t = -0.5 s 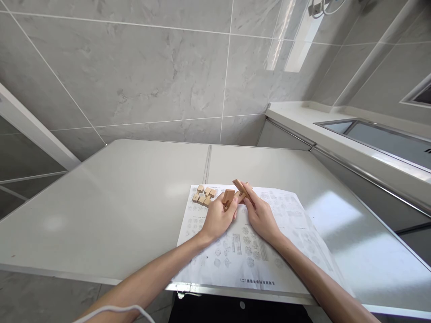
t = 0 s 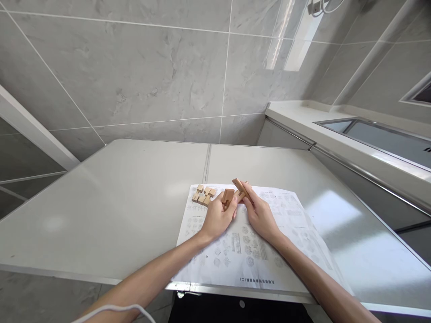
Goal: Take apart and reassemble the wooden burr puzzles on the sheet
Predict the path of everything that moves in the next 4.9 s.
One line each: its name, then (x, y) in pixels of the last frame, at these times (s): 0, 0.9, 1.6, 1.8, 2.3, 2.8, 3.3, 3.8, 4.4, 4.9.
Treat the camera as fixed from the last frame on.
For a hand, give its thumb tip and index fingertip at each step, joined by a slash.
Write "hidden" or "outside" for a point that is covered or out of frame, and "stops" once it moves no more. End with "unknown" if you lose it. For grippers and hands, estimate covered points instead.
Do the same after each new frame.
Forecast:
darker wooden burr puzzle: (230, 196) (234, 200) (254, 205) (254, 210) (237, 210) (232, 211) stops
darker notched wooden piece: (240, 187) (248, 194) (263, 184) (272, 184) (262, 187) (259, 189) (241, 201) (237, 207) (234, 207) (232, 209)
left hand: (239, 196)/(235, 209) (244, 200)/(239, 210) (246, 200)/(244, 206) (243, 197)/(244, 205) (235, 189)/(237, 203) (233, 188)/(233, 203) (230, 186)/(229, 200) (230, 185)/(229, 201) stops
right hand: (246, 197)/(239, 180) (244, 199)/(242, 190) (275, 181)/(269, 184) (281, 178)/(277, 181) (266, 181)/(264, 185) (260, 185)/(254, 194) (248, 200)/(240, 204) (244, 203)/(236, 205) (243, 201)/(234, 202) (241, 205)/(236, 207)

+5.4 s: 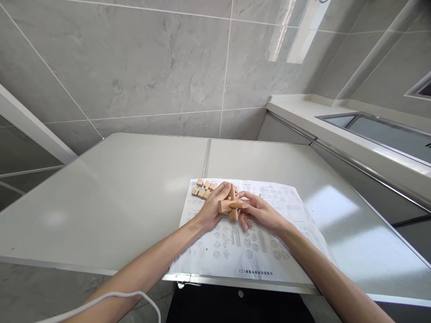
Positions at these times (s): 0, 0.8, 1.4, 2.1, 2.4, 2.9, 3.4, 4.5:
darker wooden burr puzzle: (232, 205) (250, 193) (279, 179) stops
lighter wooden burr puzzle: (203, 188) (203, 188) (203, 188) (203, 188) (203, 188) (203, 188) (208, 186) (226, 195)
left hand: (233, 182)/(237, 194) (237, 186)/(245, 187) (236, 186)/(240, 192) (239, 190)/(240, 197) (239, 191)/(240, 197) (239, 194)/(238, 196) (217, 189)/(208, 169) (233, 203)/(230, 179)
right hand: (237, 202)/(234, 204) (255, 185)/(250, 190) (289, 173)/(289, 180) (291, 176)/(290, 179) (287, 176)/(287, 178) (290, 175)/(292, 176) (268, 182)/(266, 185) (255, 188)/(253, 188)

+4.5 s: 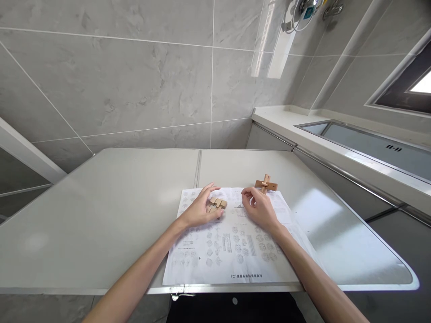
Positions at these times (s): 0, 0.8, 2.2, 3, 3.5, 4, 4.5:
lighter wooden burr puzzle: (216, 205) (220, 210) (221, 201) (228, 200) (222, 196) (222, 194) (225, 196)
lighter notched wooden piece: hidden (225, 210) (235, 203) (237, 192) (235, 192) (235, 190) (227, 197)
left hand: (223, 212)/(220, 189) (220, 225)/(222, 201) (227, 214)/(223, 193) (233, 208)/(231, 212) (228, 201)/(229, 203) (229, 199)/(229, 199) (232, 203)/(230, 202)
right hand: (244, 196)/(241, 197) (226, 222)/(225, 204) (239, 215)/(228, 197) (228, 211)/(228, 195) (233, 204)/(230, 194) (238, 196)/(239, 192) (233, 202)/(232, 198)

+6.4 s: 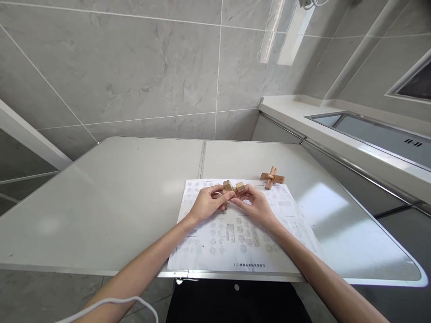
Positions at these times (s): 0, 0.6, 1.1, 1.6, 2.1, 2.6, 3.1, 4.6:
lighter wooden burr puzzle: (233, 188) (223, 181) (223, 183) (223, 183) (223, 188) (223, 190) (227, 196) (230, 191)
lighter notched wooden piece: hidden (225, 202) (226, 201) (230, 200) (241, 194) (237, 195) (233, 194) hidden
left hand: (236, 193)/(233, 198) (226, 181)/(227, 186) (227, 181)/(226, 186) (225, 180)/(223, 185) (224, 181)/(225, 192) (220, 181)/(226, 184) (223, 185)/(229, 187) (239, 203)/(234, 183)
right hand: (231, 199)/(235, 196) (224, 209)/(226, 194) (226, 210)/(224, 193) (227, 211)/(229, 195) (232, 195)/(233, 195) (233, 197)/(234, 194) (234, 198)/(231, 194) (237, 191)/(234, 194)

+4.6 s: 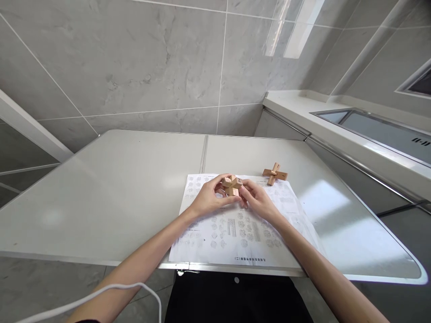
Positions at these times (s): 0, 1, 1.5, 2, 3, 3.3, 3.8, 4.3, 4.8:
lighter wooden burr puzzle: (232, 186) (256, 177) (261, 174) stops
left hand: (240, 198)/(236, 178) (234, 191)/(230, 181) (232, 189)/(230, 183) (229, 194)/(228, 197) (228, 198)/(227, 203) stops
right hand: (239, 186)/(236, 189) (258, 171)/(264, 184) (261, 169)/(264, 181) (241, 181)/(244, 189) (237, 191)/(238, 196) (237, 192)/(238, 197) (235, 194)/(236, 199) stops

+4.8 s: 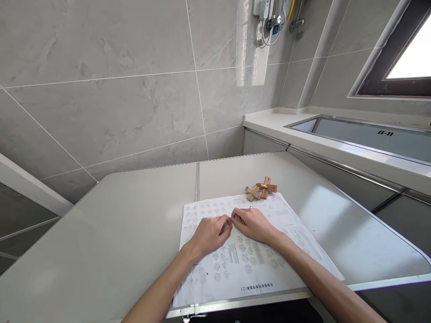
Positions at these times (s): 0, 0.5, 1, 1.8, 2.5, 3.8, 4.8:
darker wooden burr puzzle: (267, 187) (267, 187) (267, 187) (267, 187) (267, 187) (268, 187) (252, 184)
left hand: (229, 225)/(228, 230) (229, 226)/(228, 231) (229, 224)/(227, 231) (229, 225)/(225, 232) (230, 225)/(225, 233) (230, 226)/(230, 231) (230, 219)/(227, 220)
right hand: (235, 218)/(236, 224) (234, 218)/(236, 224) (234, 218)/(236, 224) (235, 219)/(236, 224) (235, 219)/(236, 224) (269, 183)/(273, 182) (259, 184)/(260, 186)

